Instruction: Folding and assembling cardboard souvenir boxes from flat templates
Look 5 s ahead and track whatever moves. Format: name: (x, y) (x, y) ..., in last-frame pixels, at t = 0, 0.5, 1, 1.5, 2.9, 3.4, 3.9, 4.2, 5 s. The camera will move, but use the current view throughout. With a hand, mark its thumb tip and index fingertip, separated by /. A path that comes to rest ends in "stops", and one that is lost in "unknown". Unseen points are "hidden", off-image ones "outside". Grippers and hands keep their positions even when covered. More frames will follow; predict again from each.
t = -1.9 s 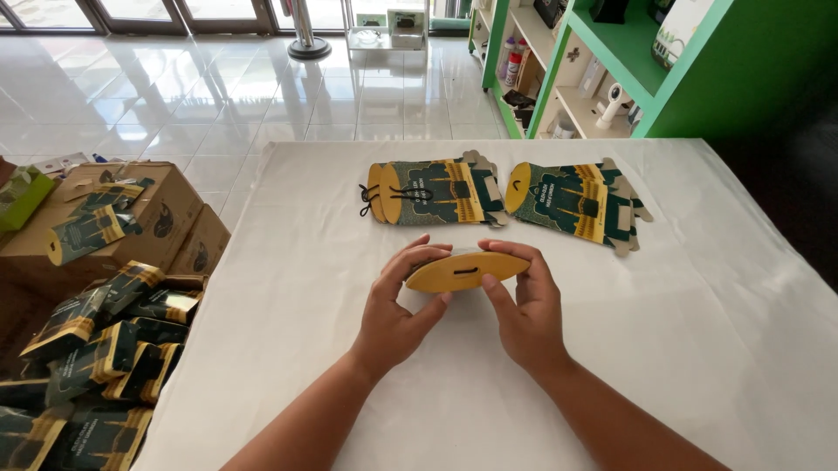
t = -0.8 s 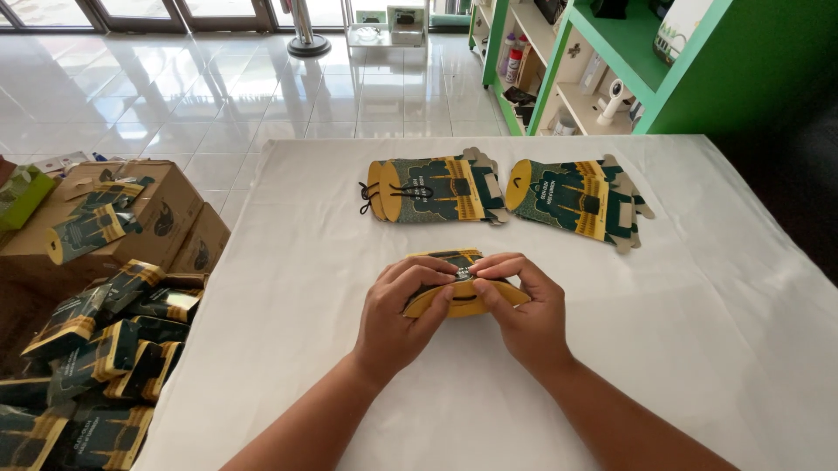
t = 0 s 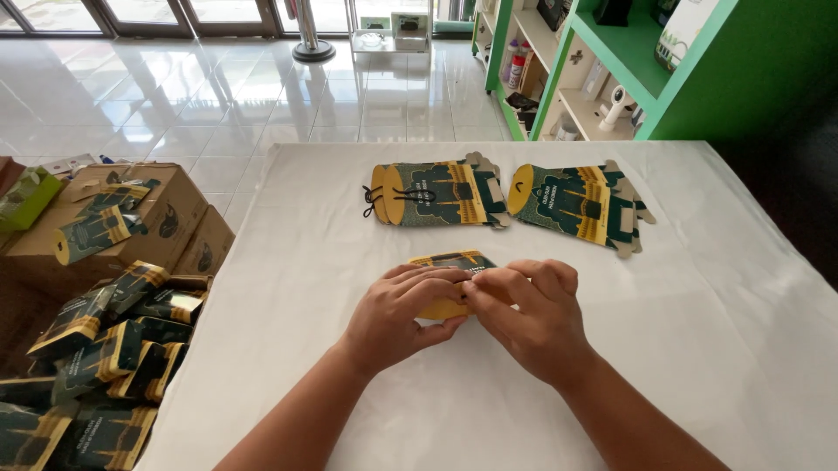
green and gold cardboard souvenir box: (453, 281) (460, 284) (461, 272) (447, 256) (449, 235) outside (85, 445) hidden hidden
left hand: (467, 318)/(462, 296) (471, 316)/(462, 292) (456, 292)/(434, 266) (445, 277)/(424, 256) (441, 282)/(420, 241) (9, 344)/outside outside (245, 253)/(234, 229) (445, 299)/(447, 272)
right hand: (473, 299)/(469, 295) (466, 307)/(470, 298) (481, 304)/(533, 241) (475, 284)/(479, 252) (513, 254)/(490, 252) (486, 254)/(479, 272) (483, 273)/(481, 275) (472, 286)/(467, 289) (461, 262)/(457, 237)

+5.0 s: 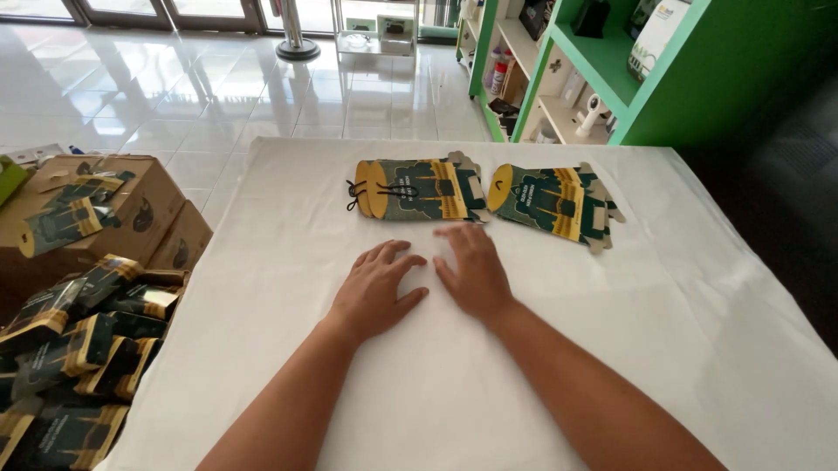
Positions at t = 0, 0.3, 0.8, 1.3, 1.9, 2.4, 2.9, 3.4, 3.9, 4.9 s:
green and gold cardboard souvenir box: (422, 190) (420, 188) (436, 151) (413, 263) (434, 291) (433, 222) (452, 213) (458, 219) (435, 241) (436, 238)
left hand: (421, 291)/(423, 266) (420, 293)/(422, 265) (409, 259)/(402, 245) (393, 236)/(403, 240) (412, 264)/(392, 202) (353, 218)/(395, 229) (414, 284)/(406, 279) (413, 284)/(398, 280) (431, 267)/(403, 211) (451, 280)/(406, 213)
right hand: (437, 256)/(434, 232) (434, 220)/(429, 188) (481, 180)/(474, 161) (458, 243)/(451, 239) (480, 233)/(478, 221) (467, 250)/(467, 255) (480, 228)/(467, 237) (506, 224)/(483, 219) (467, 253)/(472, 204) (454, 261)/(458, 221)

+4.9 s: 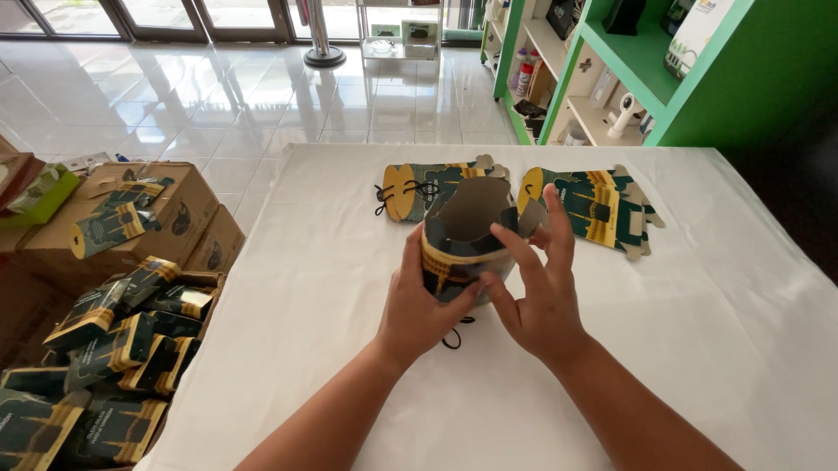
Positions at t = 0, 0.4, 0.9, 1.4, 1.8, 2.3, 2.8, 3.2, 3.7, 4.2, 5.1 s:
green and gold cardboard souvenir box: (469, 246) (468, 254) (469, 266) (472, 265) (473, 263) (475, 245) (477, 248) (486, 245) (486, 246) (486, 249) (486, 255)
left hand: (483, 288)/(438, 219) (459, 271)/(450, 240) (446, 270)/(445, 256) (439, 262)/(443, 256) (426, 254)/(435, 248) (468, 278)/(468, 228) (472, 305)/(471, 254) (485, 313)/(478, 253) (481, 314)/(471, 252) (484, 312)/(473, 255) (483, 296)/(474, 258)
right hand: (486, 269)/(492, 228) (481, 271)/(491, 245) (492, 270)/(477, 261) (518, 258)/(512, 249) (518, 267)/(558, 216) (473, 291)/(509, 255) (475, 293)/(509, 272) (471, 297)/(487, 254) (481, 299)/(495, 263) (506, 288)/(497, 266) (507, 272)/(520, 254)

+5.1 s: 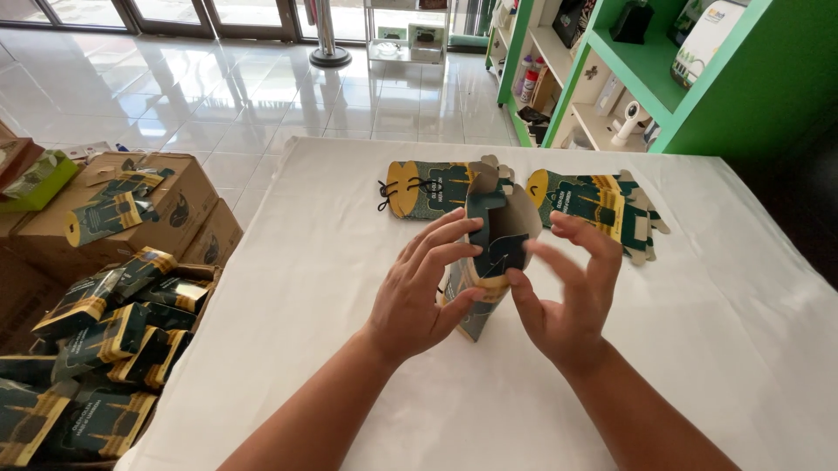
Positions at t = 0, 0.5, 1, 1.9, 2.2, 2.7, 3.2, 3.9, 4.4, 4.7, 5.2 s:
green and gold cardboard souvenir box: (492, 251) (494, 249) (492, 251) (472, 259) (494, 234) (495, 244) (484, 242) (484, 245) stops
left hand: (489, 293)/(480, 254) (484, 291)/(488, 275) (476, 285)/(484, 274) (443, 257)/(421, 201) (464, 266)/(454, 227) (494, 305)/(487, 278) (495, 304)/(498, 263) (488, 290)/(475, 261) (487, 291)/(480, 274) (488, 291)/(479, 276) (487, 285)/(458, 258)
right hand: (513, 270)/(527, 251) (498, 284)/(493, 277) (494, 280)/(509, 274) (488, 294)/(524, 269) (537, 239)/(546, 220) (497, 281)/(496, 258) (499, 283)/(502, 274) (498, 279)/(480, 266) (496, 279)/(505, 274) (496, 280)/(505, 274) (493, 298)/(479, 283)

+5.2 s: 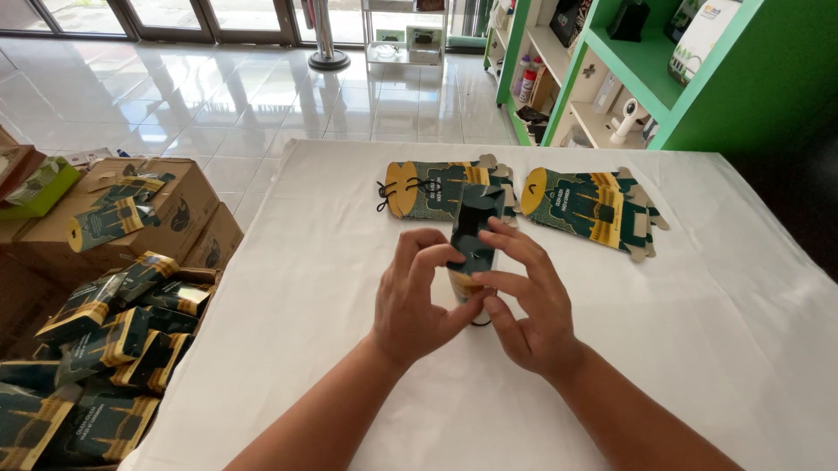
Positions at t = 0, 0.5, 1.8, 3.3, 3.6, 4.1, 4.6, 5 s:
green and gold cardboard souvenir box: (474, 243) (481, 227) (485, 256) (470, 251) (465, 252) (457, 252) (478, 228) (473, 231)
left hand: (484, 284)/(455, 258) (447, 259)/(437, 232) (472, 285)/(447, 274) (472, 276)/(475, 258) (477, 279)/(474, 262) (468, 270)/(459, 259) (451, 253)/(450, 229) (441, 246)/(442, 225)
right hand: (490, 297)/(476, 281) (539, 254)/(531, 233) (482, 265)/(488, 269) (488, 261)/(487, 248) (485, 265)/(481, 248) (480, 280)/(474, 250) (508, 253)/(511, 225) (501, 255)/(510, 222)

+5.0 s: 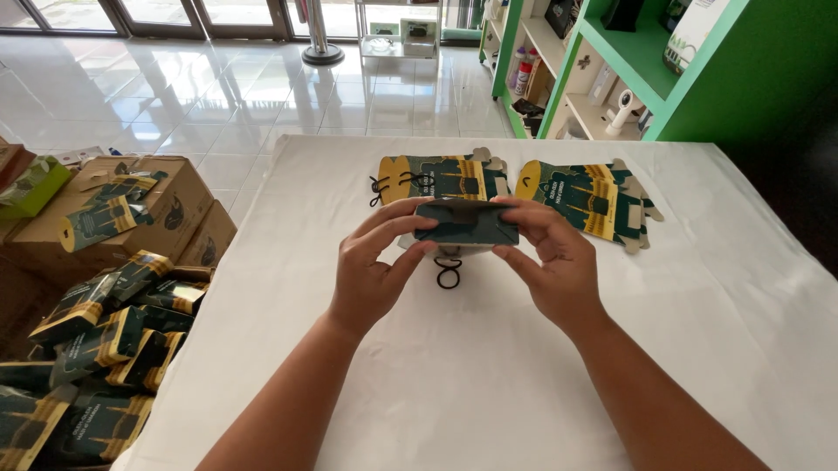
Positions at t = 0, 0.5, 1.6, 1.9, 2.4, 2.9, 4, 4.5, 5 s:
green and gold cardboard souvenir box: (465, 225) (463, 239) (470, 250) (477, 255) (477, 255) (481, 257) (469, 253) (465, 263) (470, 250)
left hand: (433, 240)/(433, 219) (482, 291)/(466, 234) (472, 305)/(466, 265) (472, 312)/(465, 280) (472, 311)/(464, 276) (476, 314)/(469, 280) (465, 279)/(437, 235) (470, 300)/(444, 249) (460, 266)/(456, 222)
right hand: (494, 249)/(503, 215) (492, 269)/(480, 250) (489, 280)/(480, 217) (482, 264)/(498, 242) (478, 262)/(491, 243) (490, 256)/(488, 243) (489, 276)/(511, 218) (482, 290)/(489, 243) (481, 277)/(507, 227)

